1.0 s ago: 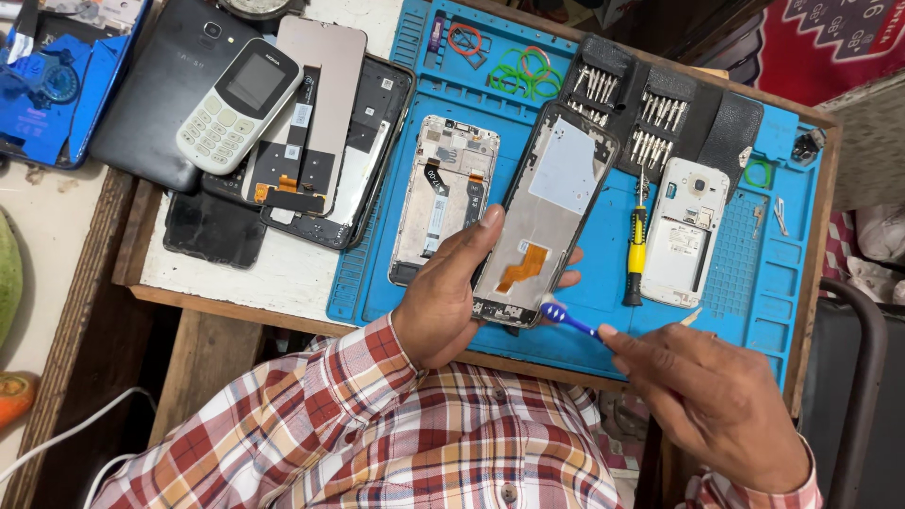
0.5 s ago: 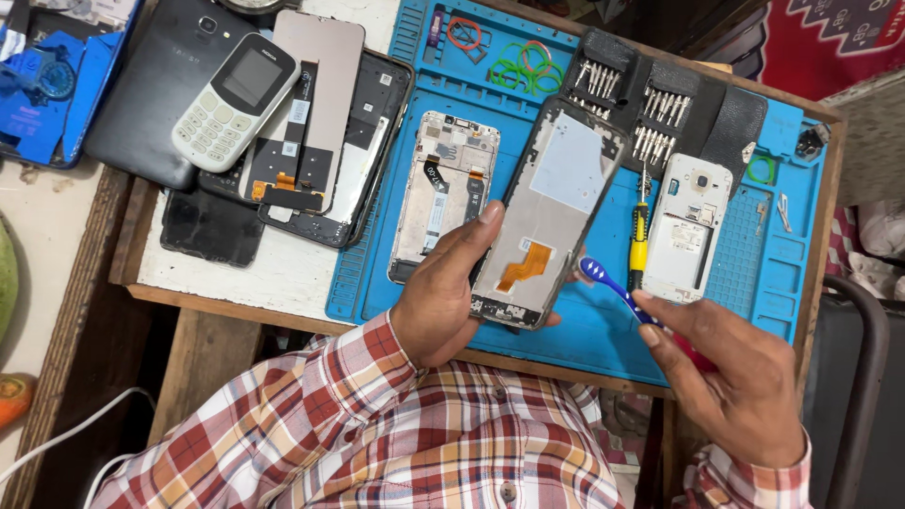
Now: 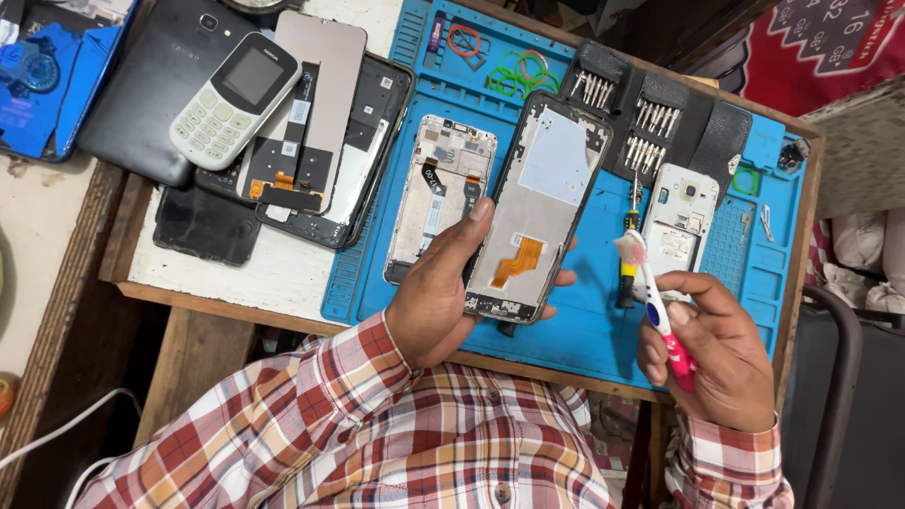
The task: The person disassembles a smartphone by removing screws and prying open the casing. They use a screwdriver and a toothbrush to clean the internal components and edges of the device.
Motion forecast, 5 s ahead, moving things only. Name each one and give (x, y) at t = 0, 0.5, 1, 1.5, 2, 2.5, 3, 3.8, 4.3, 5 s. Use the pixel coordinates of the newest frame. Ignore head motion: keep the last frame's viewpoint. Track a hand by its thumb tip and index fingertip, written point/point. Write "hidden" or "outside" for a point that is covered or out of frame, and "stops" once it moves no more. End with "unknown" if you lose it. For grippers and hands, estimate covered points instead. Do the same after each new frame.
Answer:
black smartphone frame with orange flex cable: (537, 209) (531, 204) (529, 200) (537, 213) (580, 256) (588, 280) (588, 282) (584, 288) (573, 255) (578, 262)
blue and pink toothbrush: (660, 318) (619, 333) (626, 343) (621, 319) (702, 286) (738, 307) (694, 298) (687, 299) (708, 285) (682, 302)
left hand: (476, 202)/(551, 212) (476, 203)/(545, 213) (467, 201)/(541, 205) (475, 202)/(547, 215) (522, 243)/(573, 270) (534, 263)/(584, 284) (535, 266)/(585, 287) (541, 276)/(585, 295) (507, 227)/(569, 252) (516, 237)/(578, 251)
right hand: (682, 312)/(656, 287) (614, 346)/(609, 313) (621, 360)/(613, 330) (616, 344)/(613, 320) (699, 288)/(723, 263) (736, 303)/(767, 287) (704, 293)/(727, 279) (696, 301)/(727, 282) (718, 289)/(745, 264) (689, 313)/(725, 285)

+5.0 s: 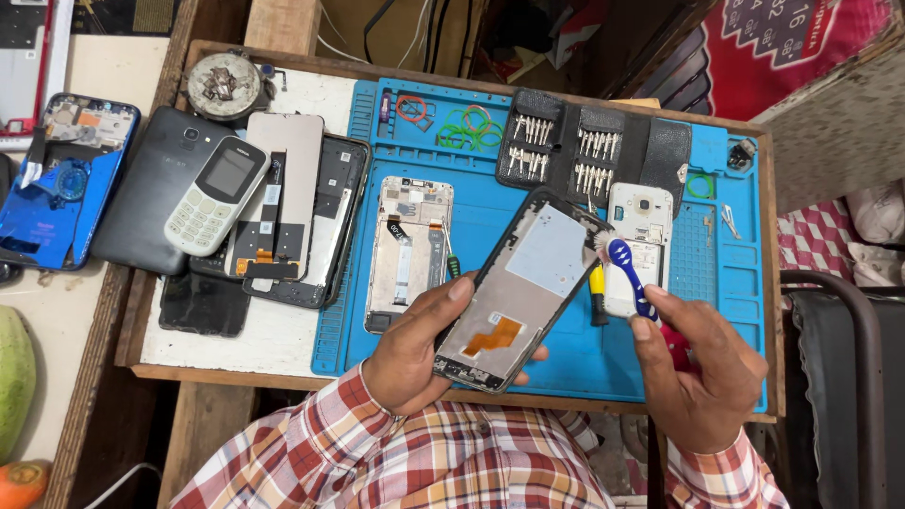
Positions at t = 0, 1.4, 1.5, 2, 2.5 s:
black smartphone frame with orange flex cable: (522, 290) (417, 208) (410, 205) (403, 207) (495, 278)
blue and pink toothbrush: (649, 311) (575, 353) (568, 348) stops
green and black screwdriver: (454, 266) (454, 266) (454, 266) (468, 292) (664, 314)
left hand: (459, 277)/(524, 280) (357, 230)/(438, 195) (351, 226)/(432, 191) (333, 218)/(422, 192) (431, 263)/(505, 255)
right hand: (637, 321)/(659, 290) (570, 346)/(553, 324) (550, 348)/(512, 325) (514, 308)/(511, 286) (684, 307)/(716, 288)

